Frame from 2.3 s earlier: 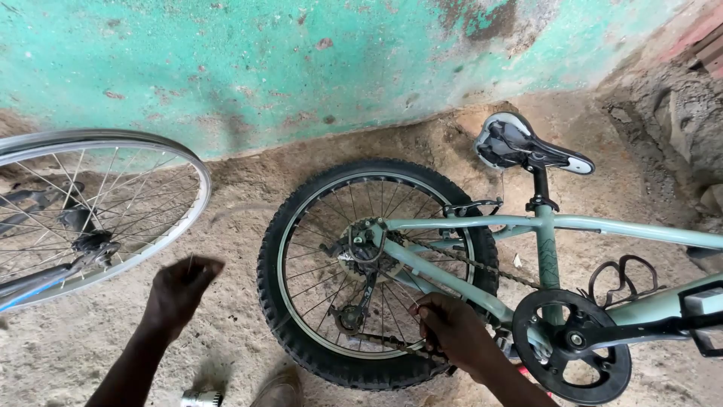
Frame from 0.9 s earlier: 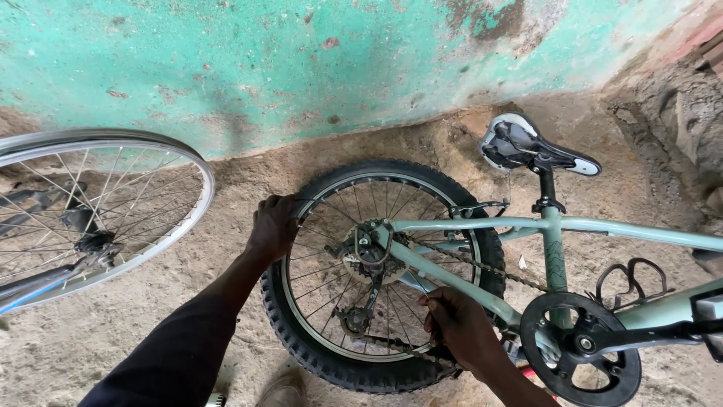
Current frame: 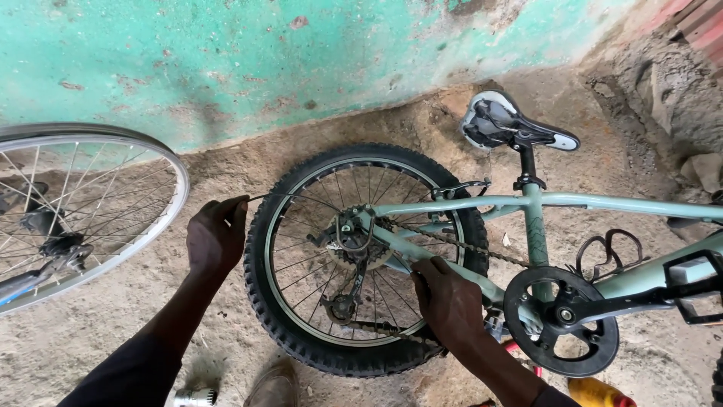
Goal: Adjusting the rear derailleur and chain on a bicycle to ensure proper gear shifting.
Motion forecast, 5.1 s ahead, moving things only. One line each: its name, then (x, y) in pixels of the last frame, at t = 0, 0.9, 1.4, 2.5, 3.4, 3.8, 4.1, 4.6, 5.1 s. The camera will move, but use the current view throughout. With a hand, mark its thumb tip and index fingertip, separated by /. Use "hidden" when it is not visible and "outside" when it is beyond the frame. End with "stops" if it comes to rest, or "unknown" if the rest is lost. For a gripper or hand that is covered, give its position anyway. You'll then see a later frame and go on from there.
gear shift cable with black housing: (296, 196) (307, 191) (306, 192) (306, 194) (309, 196) (308, 198) (309, 211) (307, 224) (318, 204)
left hand: (244, 204)/(245, 198) (260, 198)/(262, 194) (261, 199)/(261, 195) (267, 195)/(269, 193) (265, 203)/(267, 203) (269, 216)/(272, 220) (284, 249)/(296, 253) (294, 265)/(302, 260) (292, 227)/(304, 242)
right hand: (417, 277)/(416, 270) (417, 281)/(416, 271) (421, 279)/(421, 269) (427, 286)/(431, 278) (428, 276)/(430, 275) (438, 289)/(442, 283) (351, 342)/(345, 308) (370, 330)/(363, 363) (375, 367)/(380, 401)

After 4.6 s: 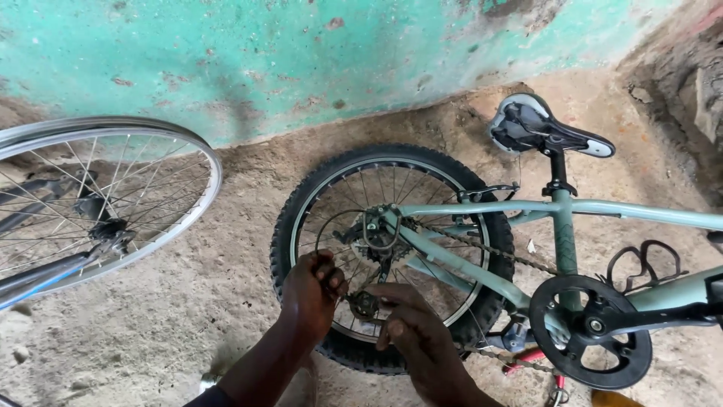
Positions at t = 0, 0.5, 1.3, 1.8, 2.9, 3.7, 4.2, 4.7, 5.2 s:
gear shift cable with black housing: (332, 217) (342, 199) (333, 204) (326, 201) stops
left hand: (318, 258)/(325, 253) (315, 221)/(327, 235) (313, 218)/(324, 232) (336, 252)/(332, 236) (378, 307)/(385, 307) (307, 232)/(316, 233) (318, 224)/(324, 231) (320, 222)/(327, 228) (331, 246)/(342, 232)
right hand: (394, 320)/(385, 353) (397, 358)/(400, 392) (421, 351)/(393, 336) (447, 357)/(447, 359) (418, 326)/(418, 304) (428, 324)/(427, 309) (426, 322)/(426, 309) (427, 324)/(428, 311) (415, 313)/(413, 300)

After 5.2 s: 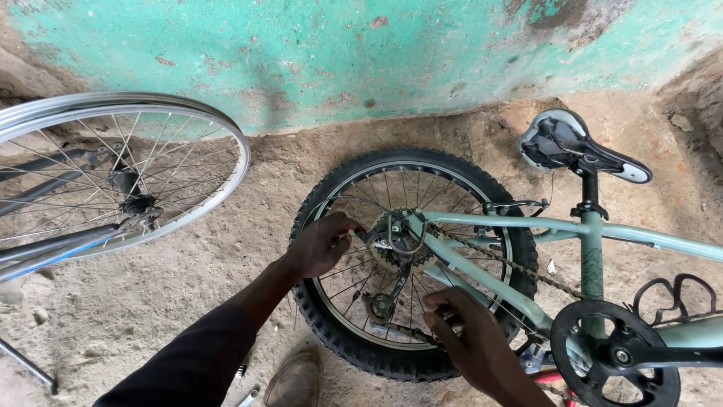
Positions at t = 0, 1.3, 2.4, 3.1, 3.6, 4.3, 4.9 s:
gear shift cable with black housing: (350, 196) hidden (368, 179) (377, 174) (363, 192) (370, 189) (377, 199)
left hand: (345, 242)/(357, 229) (412, 261)/(412, 197) (368, 265)/(372, 241) (327, 224)/(358, 204) (346, 210)/(348, 214) (355, 229)/(366, 216) (359, 242)/(352, 233)
right hand: (427, 319)/(425, 306) (436, 298)/(419, 290) (596, 322)/(619, 263) (398, 317)/(405, 329) (430, 262)/(414, 294) (431, 263)/(413, 298) (426, 260)/(406, 286)

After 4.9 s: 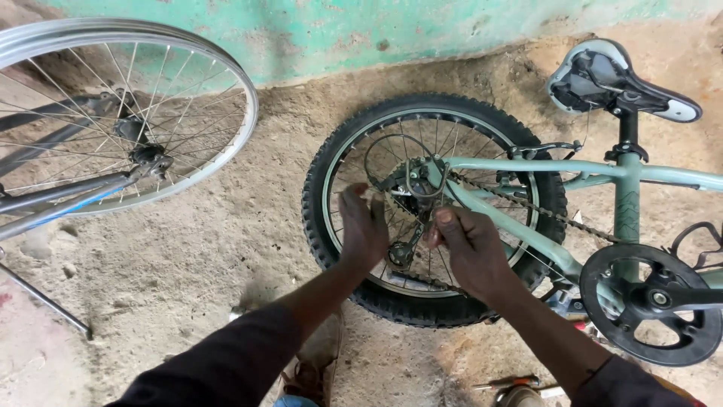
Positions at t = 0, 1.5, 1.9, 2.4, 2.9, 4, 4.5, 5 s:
left hand: (376, 194)/(368, 186) (387, 188)/(389, 177) (399, 200)/(400, 183) (399, 208)/(403, 186) (403, 215)/(406, 192) (407, 204)/(405, 202) (405, 215)/(402, 205) (409, 217)/(401, 202)
right hand: (449, 208)/(426, 235) (426, 229)/(412, 266) (422, 220)/(414, 250) (431, 231)/(429, 255) (447, 255)/(458, 270) (435, 269)/(453, 258) (440, 269)/(458, 267) (435, 268)/(455, 267)

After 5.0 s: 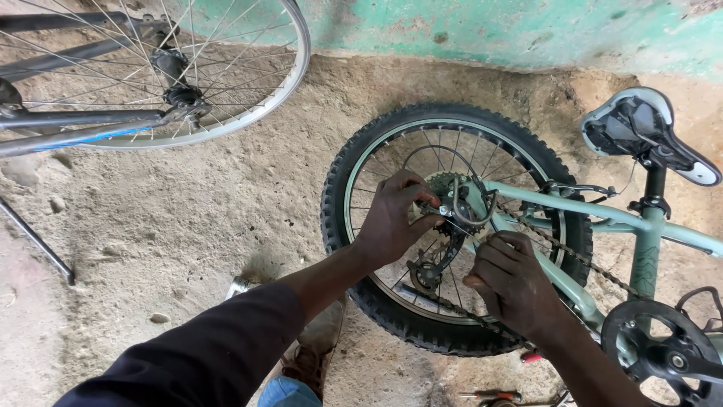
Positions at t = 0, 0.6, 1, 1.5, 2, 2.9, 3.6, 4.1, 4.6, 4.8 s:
gear shift cable with black housing: (434, 146) (435, 142) (435, 143) (432, 142) (430, 141) (415, 146) (408, 148) hidden hidden hidden
left hand: (439, 223)/(434, 207) (437, 206)/(437, 200) (434, 202)/(431, 201) (469, 184)/(471, 188) (477, 197)/(474, 206) (474, 183)/(463, 185) (468, 173)/(461, 181) (480, 162)/(477, 157) (483, 156)/(484, 161) (482, 157)/(483, 162)
right hand: (462, 280)/(479, 282) (461, 262)/(480, 260) (461, 265)/(481, 258) (468, 259)/(483, 250) (480, 238)/(499, 237) (534, 320)/(537, 317) outside outside outside outside

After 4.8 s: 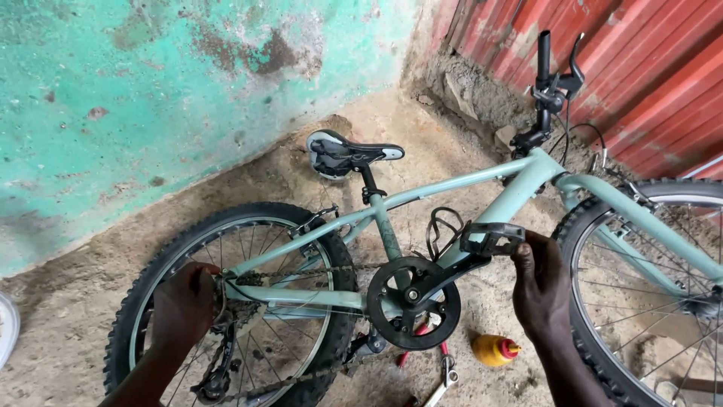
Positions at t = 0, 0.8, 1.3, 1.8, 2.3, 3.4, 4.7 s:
black bicycle pedal on crank arm: (493, 239) (488, 241) (489, 256) (483, 250) (486, 260) (474, 258) (474, 258)
left hand: (205, 275)/(216, 275) (210, 280)/(211, 269) (145, 310)/(154, 304) (147, 319)/(146, 308) (147, 324)/(140, 312) (153, 351)/(145, 344) (142, 379)/(146, 365)
right hand: (516, 247)/(519, 236) (506, 263)/(500, 232) (491, 261)/(486, 236) (493, 268)/(493, 235) (473, 264)/(495, 238) (317, 364)/(316, 334) (362, 369)/(333, 368)

